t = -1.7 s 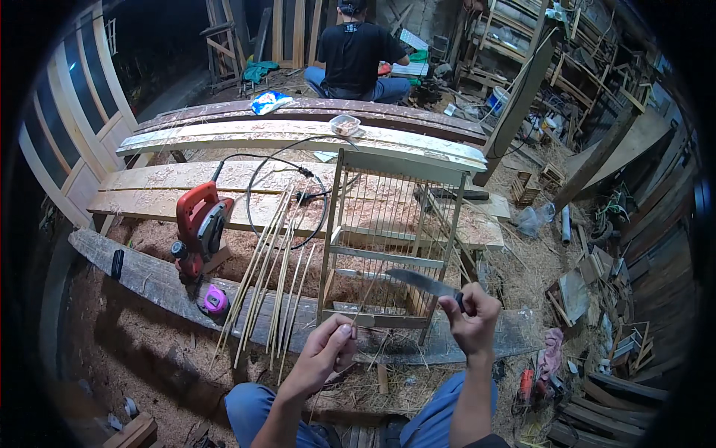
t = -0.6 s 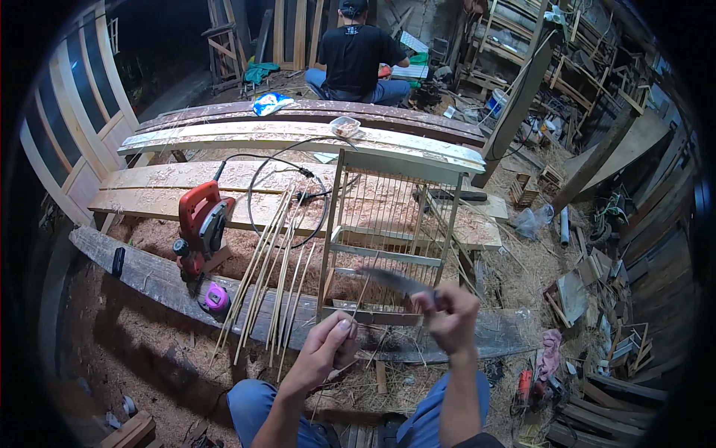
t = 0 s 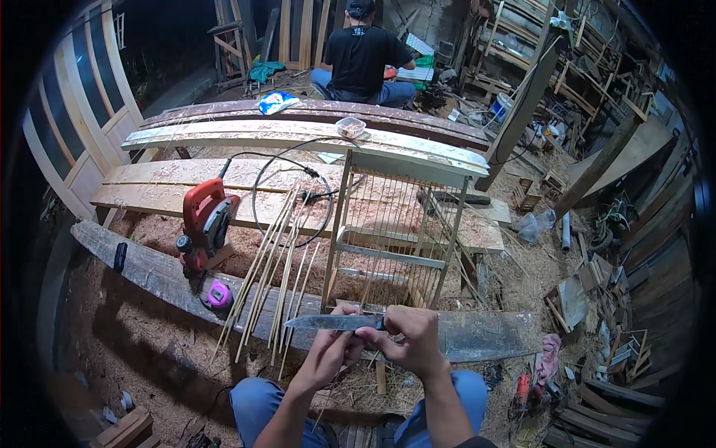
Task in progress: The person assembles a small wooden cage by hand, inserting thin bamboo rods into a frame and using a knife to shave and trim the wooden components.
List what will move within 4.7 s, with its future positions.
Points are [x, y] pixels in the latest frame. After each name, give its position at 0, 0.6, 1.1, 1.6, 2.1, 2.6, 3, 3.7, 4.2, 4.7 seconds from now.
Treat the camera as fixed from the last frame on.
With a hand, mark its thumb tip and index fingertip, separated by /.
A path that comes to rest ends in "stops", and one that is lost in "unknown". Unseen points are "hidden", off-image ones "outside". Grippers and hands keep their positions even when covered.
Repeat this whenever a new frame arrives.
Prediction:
knife with dark handle: [347, 323] [367, 312] [389, 297] [363, 316] [366, 324] [412, 300] [363, 322] [420, 293] [366, 323] [379, 319]
thin bamboo rod: [354, 333] [354, 327] [355, 316] [355, 328] [368, 338] [361, 311] [370, 333] [376, 309] [375, 321] [370, 329]
left hand: [354, 320]/[359, 314] [351, 318]/[359, 321] [350, 317]/[354, 327] [346, 319]/[353, 324] [367, 325]/[371, 319] [357, 316]/[362, 315] [378, 326]/[379, 319] [373, 316]/[376, 318] [377, 323]/[379, 321] [372, 328]/[370, 320]
right hand: [359, 333]/[394, 332] [373, 319]/[406, 320] [395, 307]/[431, 313] [373, 324]/[410, 327] [378, 331]/[409, 329] [415, 312]/[445, 321] [374, 332]/[410, 331] [426, 300]/[453, 312] [375, 332]/[415, 330] [387, 328]/[422, 326]

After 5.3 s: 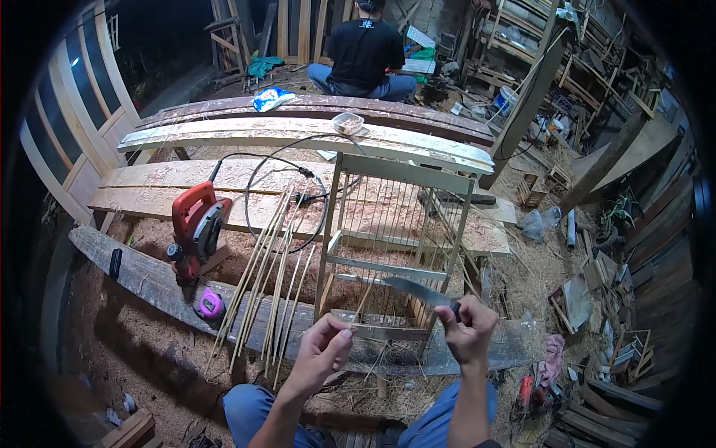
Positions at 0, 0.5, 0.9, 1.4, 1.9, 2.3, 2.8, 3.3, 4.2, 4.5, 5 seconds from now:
knife with dark handle: [427, 296] [387, 318] [380, 318] [402, 299] [368, 324] [357, 334] [448, 285] [353, 335] [415, 297] [372, 333] [340, 364]
thin bamboo rod: [351, 324] [334, 317] [354, 325] [359, 324] [350, 334] [364, 343] [361, 324] [359, 342] [350, 325] [338, 342] [341, 373]
left hand: [349, 331]/[349, 334] [334, 317]/[338, 326] [358, 326]/[357, 329] [355, 328]/[354, 334] [352, 327]/[352, 329] [367, 345]/[368, 335] [355, 335]/[360, 337] [363, 337]/[362, 326] [346, 334]/[348, 329] [335, 336]/[338, 333] [345, 364]/[348, 357]
right hand: [433, 308]/[461, 322] [396, 325]/[431, 332] [389, 327]/[423, 332] [406, 309]/[433, 317] [378, 332]/[410, 336] [368, 345]/[400, 343] [449, 295]/[466, 312] [365, 347]/[394, 344] [416, 312]/[446, 324] [381, 342]/[416, 346] [353, 374]/[384, 369]

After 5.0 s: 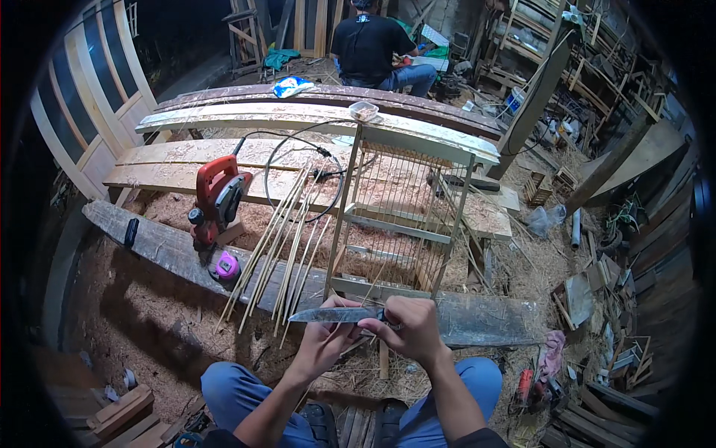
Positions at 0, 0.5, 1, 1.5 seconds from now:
knife with dark handle: [350, 316] [369, 318] [415, 294] [416, 299]
left hand: [355, 315]/[357, 309] [364, 325]/[364, 316] [350, 325]/[355, 323] [355, 321]/[356, 325]
right hand: [361, 325]/[392, 323] [379, 328]/[412, 324] [419, 307]/[449, 315] [422, 311]/[453, 320]

